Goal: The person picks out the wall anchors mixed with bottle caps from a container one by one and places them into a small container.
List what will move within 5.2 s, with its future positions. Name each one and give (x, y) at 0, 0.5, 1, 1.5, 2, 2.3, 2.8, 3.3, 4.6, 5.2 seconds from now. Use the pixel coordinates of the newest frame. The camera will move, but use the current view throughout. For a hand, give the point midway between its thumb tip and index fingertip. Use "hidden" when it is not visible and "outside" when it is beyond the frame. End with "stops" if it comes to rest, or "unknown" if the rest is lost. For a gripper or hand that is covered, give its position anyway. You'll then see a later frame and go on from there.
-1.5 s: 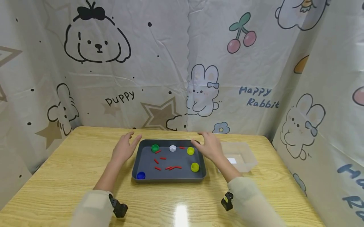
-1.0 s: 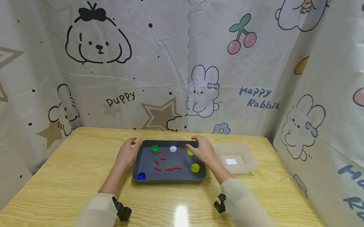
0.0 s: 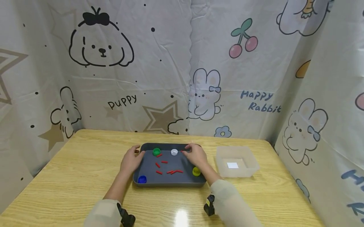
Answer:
red wall anchor: (184, 152) (184, 152) (183, 152) (183, 151) (183, 151) (183, 151) (183, 153) (181, 152) (185, 148) (189, 146)
right hand: (183, 149) (183, 151) (181, 152) (182, 152) (183, 151) (183, 151) (183, 153) (182, 153) (186, 149) (191, 147)

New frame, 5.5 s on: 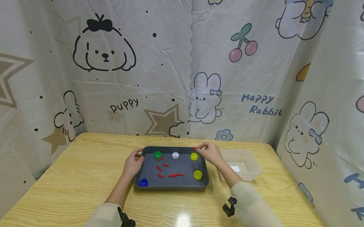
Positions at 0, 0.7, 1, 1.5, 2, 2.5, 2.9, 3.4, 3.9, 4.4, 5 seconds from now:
red wall anchor: (196, 148) (211, 147) (218, 148) (226, 151) (230, 155) (231, 154) (229, 157) (233, 166) stops
right hand: (196, 149) (211, 148) (219, 148) (227, 152) (230, 155) (231, 154) (230, 153) (231, 152) (230, 152) (223, 150) (212, 152)

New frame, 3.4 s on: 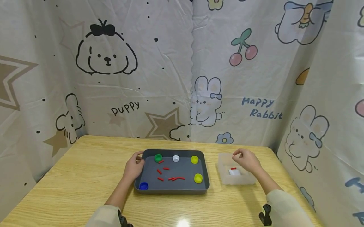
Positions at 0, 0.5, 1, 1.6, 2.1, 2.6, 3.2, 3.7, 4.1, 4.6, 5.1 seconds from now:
red wall anchor: (182, 178) (182, 178) (182, 178) (182, 178) (182, 178) (182, 178) (182, 178) (181, 178) (180, 178) (181, 177) (187, 170)
right hand: (232, 155) (231, 155) (224, 153) (213, 154) (202, 158) (191, 166) (182, 173) (180, 176) (181, 177) (182, 176) (187, 170)

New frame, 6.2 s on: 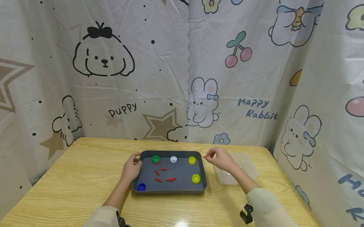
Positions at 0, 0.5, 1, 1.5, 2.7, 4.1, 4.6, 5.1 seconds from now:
red wall anchor: (206, 157) (216, 155) (225, 157) (228, 160) (224, 166) stops
right hand: (205, 157) (216, 155) (225, 157) (227, 160) (226, 157) (205, 159) (195, 163) (184, 170)

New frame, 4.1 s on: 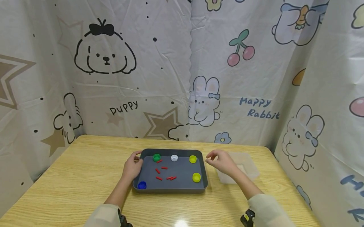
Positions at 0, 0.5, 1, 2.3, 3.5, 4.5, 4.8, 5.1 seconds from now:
red wall anchor: (173, 178) (173, 178) (173, 178) (173, 179) (181, 171) (198, 164) (203, 161) (208, 160)
right hand: (206, 158) (196, 162) (185, 169) (174, 178) (181, 171) (198, 164) (204, 161) (209, 159)

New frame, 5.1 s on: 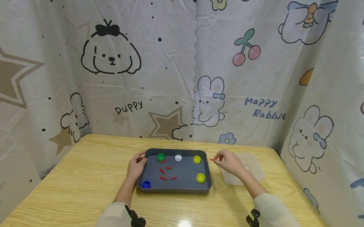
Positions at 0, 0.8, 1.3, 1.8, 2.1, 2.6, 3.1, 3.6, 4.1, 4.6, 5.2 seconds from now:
red wall anchor: (212, 160) (225, 160) (230, 164) (232, 166) (232, 166) (233, 171) stops
right hand: (213, 160) (225, 161) (230, 164) (232, 166) (233, 166) (235, 163) (229, 159) (221, 158) (212, 160) (202, 162) (188, 166)

